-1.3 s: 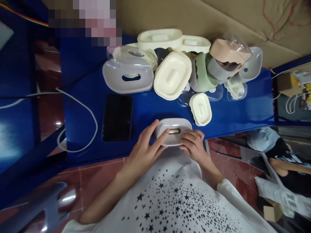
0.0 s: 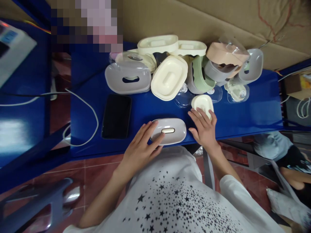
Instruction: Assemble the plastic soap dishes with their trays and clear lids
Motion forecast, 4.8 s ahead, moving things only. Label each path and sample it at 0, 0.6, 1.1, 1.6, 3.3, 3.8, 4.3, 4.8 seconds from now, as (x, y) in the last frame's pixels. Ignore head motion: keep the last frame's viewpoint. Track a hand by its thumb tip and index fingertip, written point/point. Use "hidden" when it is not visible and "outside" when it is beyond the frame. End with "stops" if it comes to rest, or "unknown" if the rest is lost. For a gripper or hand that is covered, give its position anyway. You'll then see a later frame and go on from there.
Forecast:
small grey slotted soap tray on cream base: (168, 131) (167, 133) (170, 133) (169, 135) (269, 105) (260, 92) stops
small clear lid with sticker: (184, 95) (191, 107) (171, 130) (169, 132) (272, 104) (261, 91) stops
small cream soap dish base: (203, 107) (215, 119) stops
cream soap dish base: (169, 78) (169, 78) (169, 78) (169, 78) (164, 101) (168, 125) (154, 121) (153, 118)
cream soap dish base: hidden hidden (171, 74) (171, 74) (171, 74) (171, 74) (170, 93) (189, 112)
left hand: (158, 144)/(166, 135) (163, 145)/(165, 136) (166, 146)/(159, 123) (166, 147)/(160, 121) (166, 134)/(169, 117) (161, 139)/(166, 135) (151, 138)/(153, 136) (152, 135)/(154, 132)
right hand: (189, 127)/(189, 112) (185, 121)/(191, 109) (180, 148)/(172, 139) (173, 149)/(168, 142) (264, 107)/(280, 104) (249, 101)/(264, 91) (176, 125)/(171, 115) (181, 129)/(177, 120)

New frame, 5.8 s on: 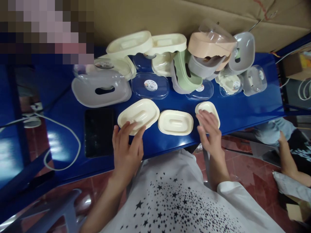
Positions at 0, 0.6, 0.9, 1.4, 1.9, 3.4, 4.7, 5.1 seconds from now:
cream soap dish base: (175, 122) (173, 130) (174, 132) (165, 133) (173, 134) (184, 134) (184, 129) hidden
green slotted soap tray: (187, 71) (189, 70) (197, 97) (182, 135) (174, 134) hidden (187, 128) (185, 130)
clear lid with sticker: (201, 90) (201, 90) (201, 90) (201, 90) (201, 90) (201, 90) (202, 116) (184, 130)
left hand: (141, 139)/(148, 128) (158, 144)/(167, 141) (158, 143)/(167, 137) (163, 148)/(168, 142) (163, 147)/(171, 134) (172, 148)/(172, 132) (178, 142)/(180, 125) (176, 142)/(174, 122)
right hand: (196, 128)/(194, 116) (183, 94)/(186, 79) (206, 117)/(204, 107) (192, 155)/(188, 149) (178, 149)/(173, 141) (192, 145)/(185, 145) (204, 127)/(207, 115) (186, 140)/(180, 137)

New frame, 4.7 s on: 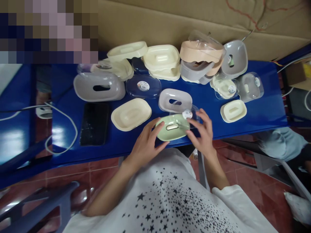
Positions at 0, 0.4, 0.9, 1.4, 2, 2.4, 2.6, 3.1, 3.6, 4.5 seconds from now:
cream soap dish base: (131, 115) (131, 115) (131, 115) (131, 115) (131, 115) (131, 115) (131, 115) (131, 114) (157, 128) (154, 131)
green slotted soap tray: (173, 127) (171, 128) (167, 124) (160, 131) (161, 131) (160, 131) (160, 130) (188, 130) (212, 107) (212, 107)
clear lid with sticker: (187, 116) (170, 128) (168, 124) (160, 130) (160, 130) (159, 130) (160, 130) (188, 129) (213, 105) (213, 105)
lilac-grey slotted soap tray: (175, 101) (175, 101) (175, 101) (175, 101) (175, 101) (175, 101) (175, 101) (175, 101) (176, 101) (150, 132)
left hand: (166, 141)/(165, 123) (164, 140)/(160, 120) (107, 87)/(70, 51) (88, 49)/(47, 19) (154, 150)/(146, 131) (153, 145)/(144, 129) (153, 145)/(144, 129) (148, 137)/(145, 123) (152, 140)/(157, 130) (146, 145)/(147, 134)
right hand: (191, 128)/(193, 116) (174, 140)/(167, 135) (177, 135)/(171, 128) (172, 141)/(162, 133) (172, 140)/(160, 135) (169, 140)/(156, 135) (169, 139)/(155, 136) (191, 140)/(192, 129) (183, 116)/(175, 109) (155, 107)/(147, 92)

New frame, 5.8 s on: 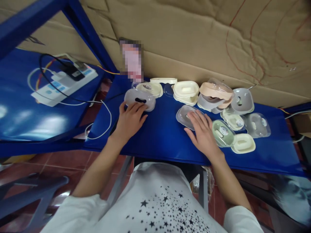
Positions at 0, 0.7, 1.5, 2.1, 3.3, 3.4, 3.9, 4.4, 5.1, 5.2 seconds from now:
lilac-grey slotted soap tray: (189, 117) (196, 115) stops
clear lid with sticker: (189, 116) (197, 113) stops
large grey slotted soap tray: (140, 100) (160, 139) (191, 139) (172, 146) (170, 141) (169, 140) (181, 141) (178, 130) (174, 117) (174, 117)
clear lid with sticker: (144, 88) (159, 109) (166, 112) (166, 112) (171, 140) (171, 139) (182, 140) (180, 129) (176, 116) (176, 116)
cream soap dish base: (150, 90) (150, 90) (149, 98) (173, 147) hidden hidden hidden hidden hidden hidden
cream soap dish base: (163, 80) (163, 80) (163, 80) (163, 80) (163, 80) (163, 80) (166, 86) (157, 125) (167, 158) (172, 154)
cream soap dish base: (186, 89) (186, 89) (186, 89) (186, 89) (186, 89) (186, 89) (186, 89) (186, 89) (181, 97) (185, 114)
left hand: (146, 115)/(148, 108) (155, 151)/(159, 146) (147, 109)/(148, 106) (162, 155)/(169, 148) (163, 150)/(163, 130) (163, 150)/(162, 130) (163, 101)/(165, 90) (153, 137)/(155, 132) (164, 170)/(172, 167) (167, 166)/(175, 163)
right hand: (186, 128)/(185, 112) (165, 120)/(161, 114) (194, 155)/(193, 143) (179, 161)/(174, 153) (174, 153)/(171, 142) (174, 152)/(170, 141) (184, 154)/(185, 142) (186, 139)/(186, 125) (182, 115)/(178, 109) (188, 135)/(184, 128)

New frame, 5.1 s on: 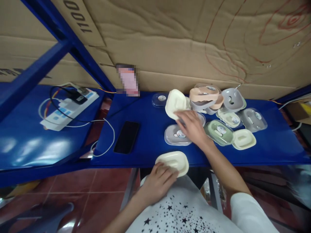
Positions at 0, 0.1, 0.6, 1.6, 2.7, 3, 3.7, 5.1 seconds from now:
cream soap dish base: (172, 164) (176, 160) (164, 146) (175, 151) (159, 150) (160, 150) (161, 151) (159, 141)
cream soap dish base: (176, 104) (182, 119) (198, 148) (201, 141) stops
clear lid with sticker: (160, 100) (160, 100) (160, 100) (160, 100) (162, 99) (162, 99) (184, 148) (175, 136)
left hand: (171, 177)/(178, 173) (173, 172)/(180, 168) (165, 158)/(167, 154) (168, 161)/(171, 156) (152, 162)/(155, 154) (154, 161)/(157, 153) (153, 162)/(157, 147) (153, 155)/(156, 151)
right hand: (179, 121)/(175, 116) (188, 138)/(183, 132) (214, 163)/(204, 153) (240, 152)/(242, 144) (165, 106)/(164, 89) (167, 110)/(164, 91) (190, 163)/(198, 144) (247, 97)/(247, 98)

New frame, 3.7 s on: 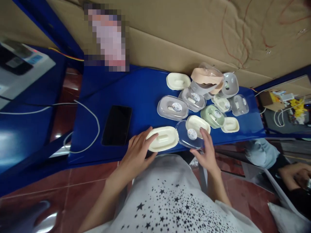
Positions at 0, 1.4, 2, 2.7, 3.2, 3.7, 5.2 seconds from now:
cream soap dish base: (162, 138) (158, 128) (156, 132) (149, 143) (157, 144) (160, 144) hidden
clear lid with sticker: (190, 134) (179, 122) (179, 122) (179, 122) (179, 122) (173, 118) (173, 132)
large grey slotted soap tray: (229, 84) (229, 84) (226, 107) (164, 141) (158, 142) (161, 144) (170, 134)
left hand: (154, 149)/(158, 134) (153, 143)/(157, 139) (148, 147)/(152, 143) (151, 154)/(149, 142) (148, 155)/(156, 142) (153, 158)/(150, 139) (162, 147)/(171, 135)
right hand: (191, 146)/(202, 129) (239, 82)/(237, 84) (221, 124)/(224, 113) (173, 154)/(166, 148) (169, 153)/(161, 150) (178, 130)/(173, 118) (178, 144)/(175, 139)

